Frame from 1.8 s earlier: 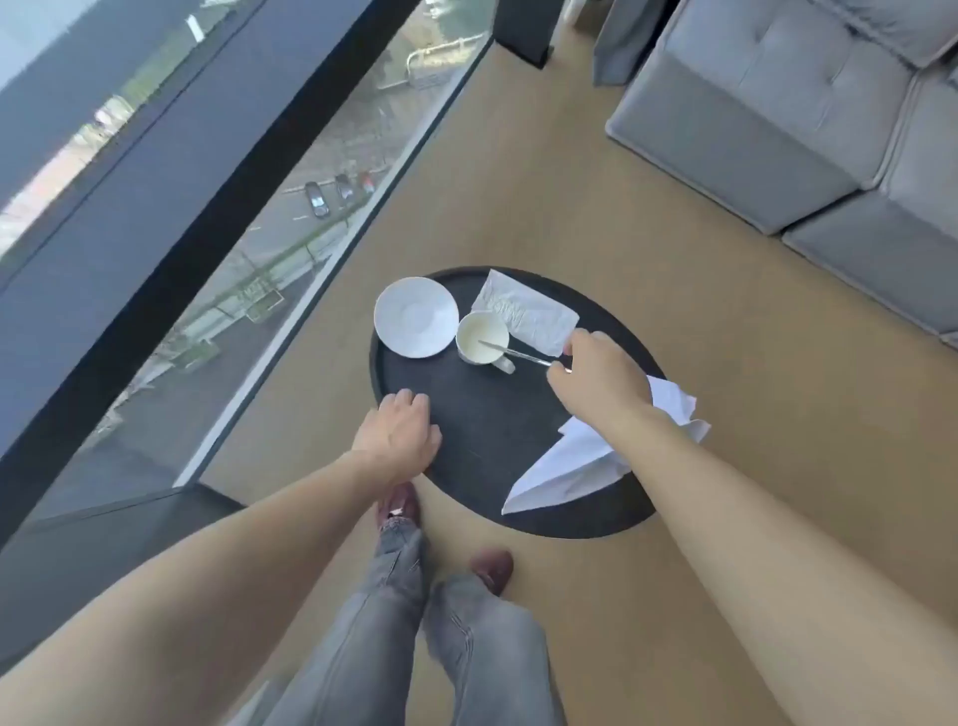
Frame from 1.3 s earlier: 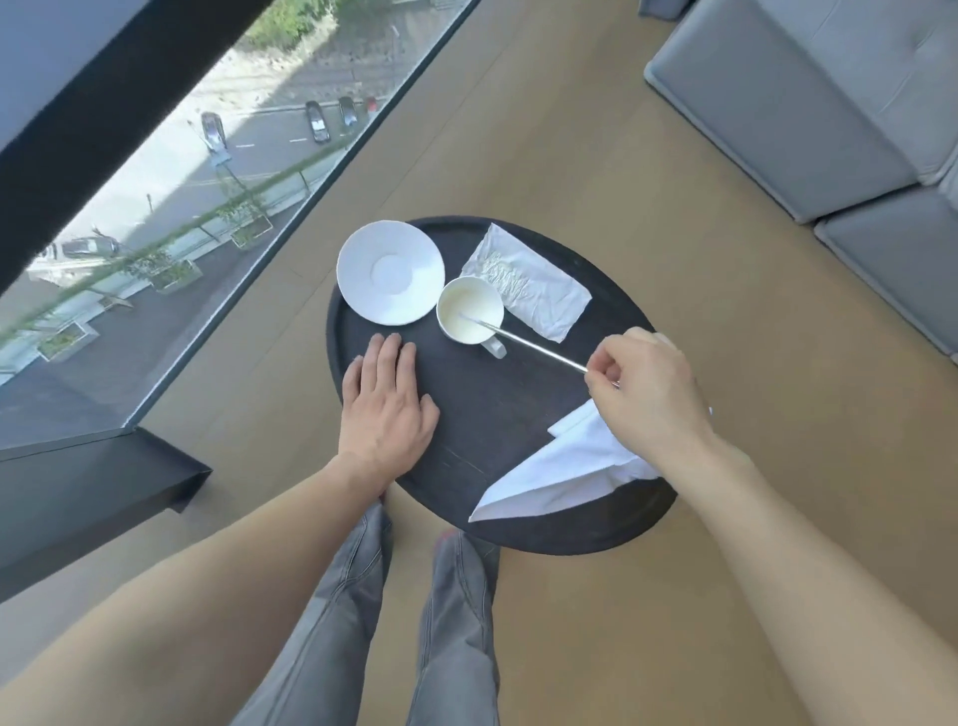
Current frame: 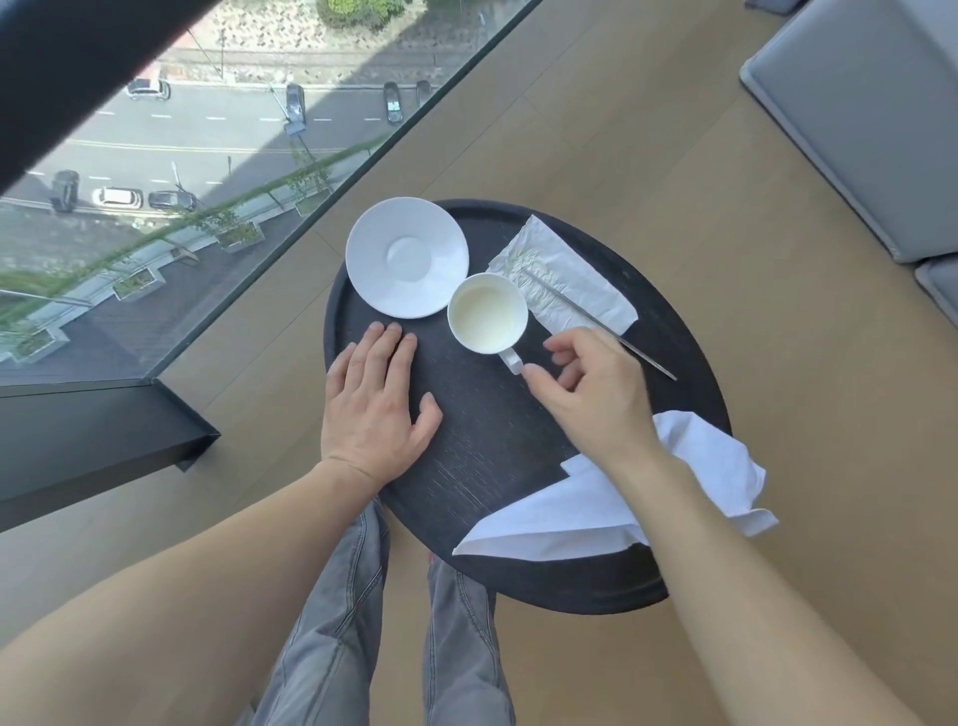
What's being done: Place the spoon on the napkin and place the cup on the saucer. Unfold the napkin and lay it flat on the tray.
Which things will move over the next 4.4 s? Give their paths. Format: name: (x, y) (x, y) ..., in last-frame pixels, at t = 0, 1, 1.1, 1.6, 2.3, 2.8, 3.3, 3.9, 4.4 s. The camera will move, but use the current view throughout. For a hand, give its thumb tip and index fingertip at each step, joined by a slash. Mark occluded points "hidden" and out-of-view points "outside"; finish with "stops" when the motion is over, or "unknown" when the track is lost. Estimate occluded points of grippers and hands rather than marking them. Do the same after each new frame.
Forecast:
white cup with milk: (488, 314) (469, 269) (448, 253) (407, 242) stops
white cloth napkin: (617, 501) (617, 501) (617, 501) (617, 501) (617, 501) (617, 501) (648, 517) (784, 638) (932, 709)
left hand: (422, 390)/(398, 336) (420, 391)/(400, 339) (419, 391)/(399, 339) (417, 390)/(399, 338) (418, 393)/(397, 341) (425, 433)/(418, 396) (480, 534)/(481, 551) (458, 466)/(456, 486) (488, 574)/(556, 621)
right hand: (531, 369)/(545, 354) (499, 321)/(500, 323) (483, 303)/(483, 306) (443, 290)/(446, 298) (442, 321)/(457, 296) (606, 494)/(610, 490) (667, 521)/(679, 528) (914, 587)/(914, 596) outside

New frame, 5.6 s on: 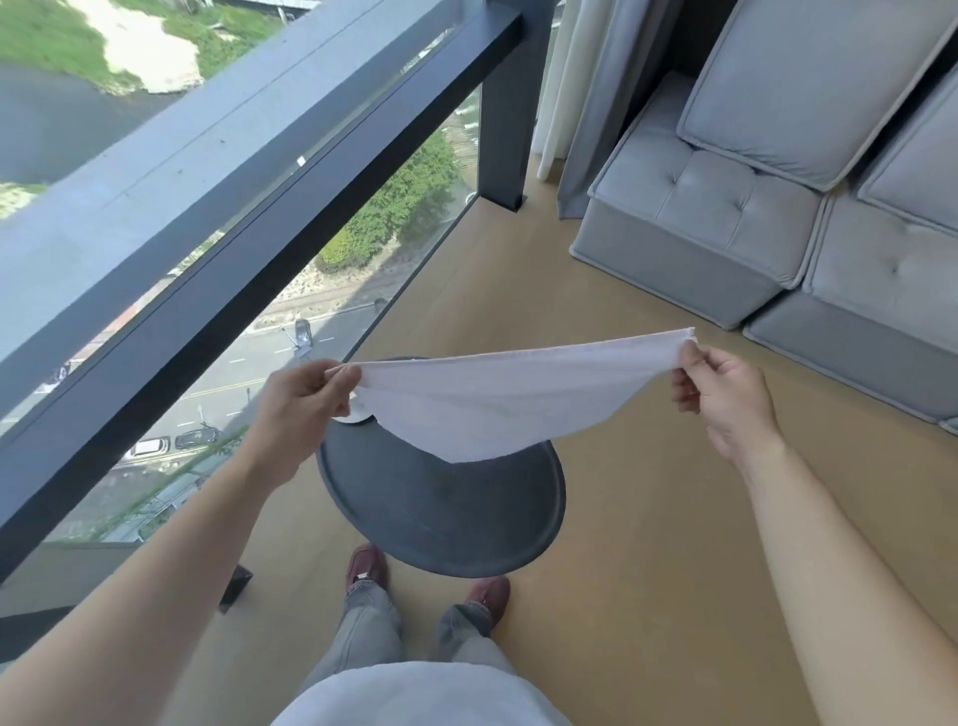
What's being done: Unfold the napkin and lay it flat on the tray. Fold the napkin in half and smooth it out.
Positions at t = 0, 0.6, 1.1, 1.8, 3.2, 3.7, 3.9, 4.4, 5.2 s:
white cloth napkin: (501, 398) (447, 433) (436, 494) (440, 475) (440, 480) (475, 476) (473, 469) (436, 460) (420, 477)
left hand: (356, 368)/(362, 388) (322, 486)/(339, 497) (334, 548)/(345, 563) (345, 446)/(349, 457) (456, 504)/(445, 468) (489, 507)/(478, 469) (494, 473)/(486, 459) (435, 423)/(420, 430) (379, 457)/(372, 466)
right hand: (680, 343)/(674, 365) (625, 447)/(613, 447) (579, 513)/(568, 519) (536, 423)/(532, 429) (545, 498)/(561, 510) (570, 480)/(571, 486) (547, 456)/(549, 466) (432, 488)/(434, 485) (394, 544)/(388, 526)

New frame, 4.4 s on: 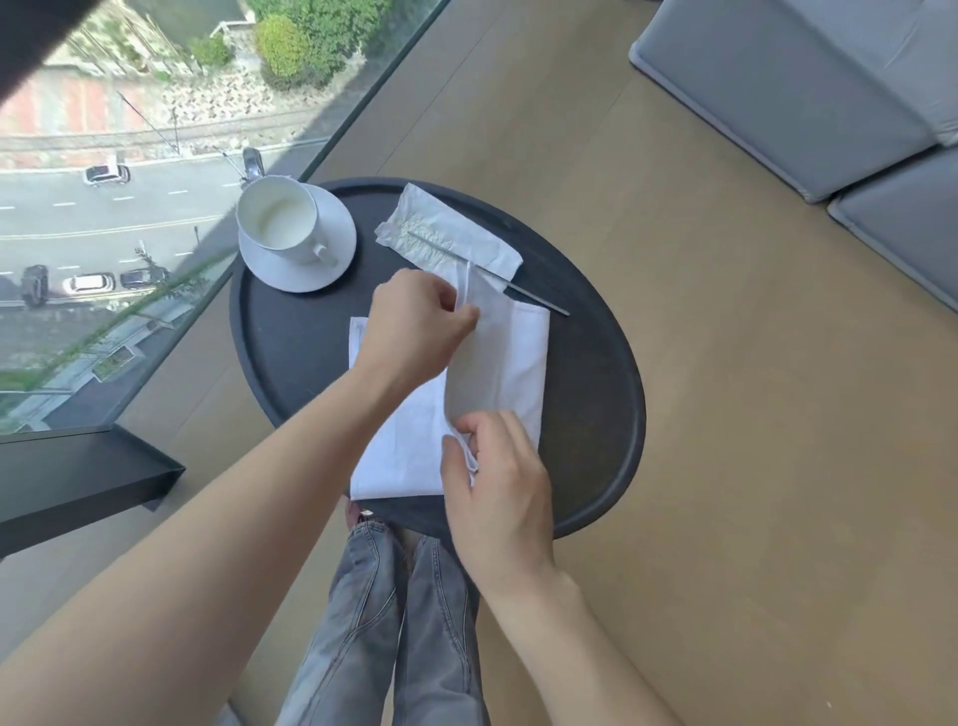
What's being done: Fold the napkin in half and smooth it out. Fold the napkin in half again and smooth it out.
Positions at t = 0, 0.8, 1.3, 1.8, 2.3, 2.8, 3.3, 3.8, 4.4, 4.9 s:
white cloth napkin: (472, 392) (435, 405) (435, 404) (438, 405) (444, 407) (446, 411) (499, 295) (430, 401) stops
left hand: (459, 311)/(433, 324) (350, 358)/(337, 373) (384, 393)/(359, 342) (424, 421)/(396, 358) (425, 344)/(416, 331) (450, 343)/(437, 340) (411, 245)/(405, 263) (349, 392)/(355, 414) (361, 358)/(335, 387) (361, 361)/(335, 366)
right hand: (456, 439)/(459, 433) (378, 506)/(368, 477) (446, 445)/(440, 406) (465, 415)/(491, 363) (520, 330)/(515, 318) (527, 343)/(532, 347) (620, 282)/(616, 285) (517, 398)/(518, 417) (514, 380)/(520, 395) (509, 395)/(537, 390)

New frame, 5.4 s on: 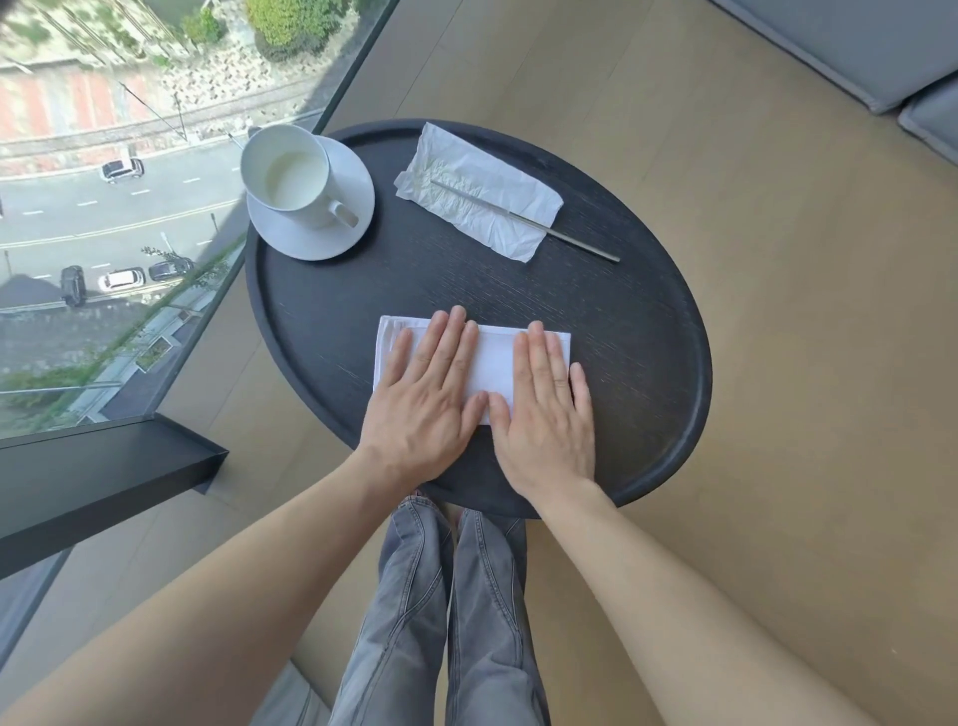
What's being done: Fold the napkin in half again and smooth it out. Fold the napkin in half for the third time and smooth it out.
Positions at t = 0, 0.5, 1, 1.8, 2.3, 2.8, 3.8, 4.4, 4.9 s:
white cloth napkin: (474, 371) (476, 373) (541, 376) (514, 364) (514, 364) (513, 371) (500, 372) (424, 294) (433, 291)
left hand: (476, 387)/(459, 324) (473, 393)/(457, 326) (531, 395)/(522, 330) (462, 386)/(453, 331) (493, 388)/(486, 324) (492, 372)/(476, 326) (490, 345)/(483, 341) (388, 274)/(414, 259) (417, 320)/(427, 257)
right hand: (500, 392)/(529, 339) (550, 398)/(575, 379) (622, 387)/(617, 369) (485, 389)/(506, 338) (533, 388)/(525, 349) (535, 383)/(543, 325) (540, 356)/(551, 354) (456, 293)/(476, 287) (440, 340)/(475, 287)

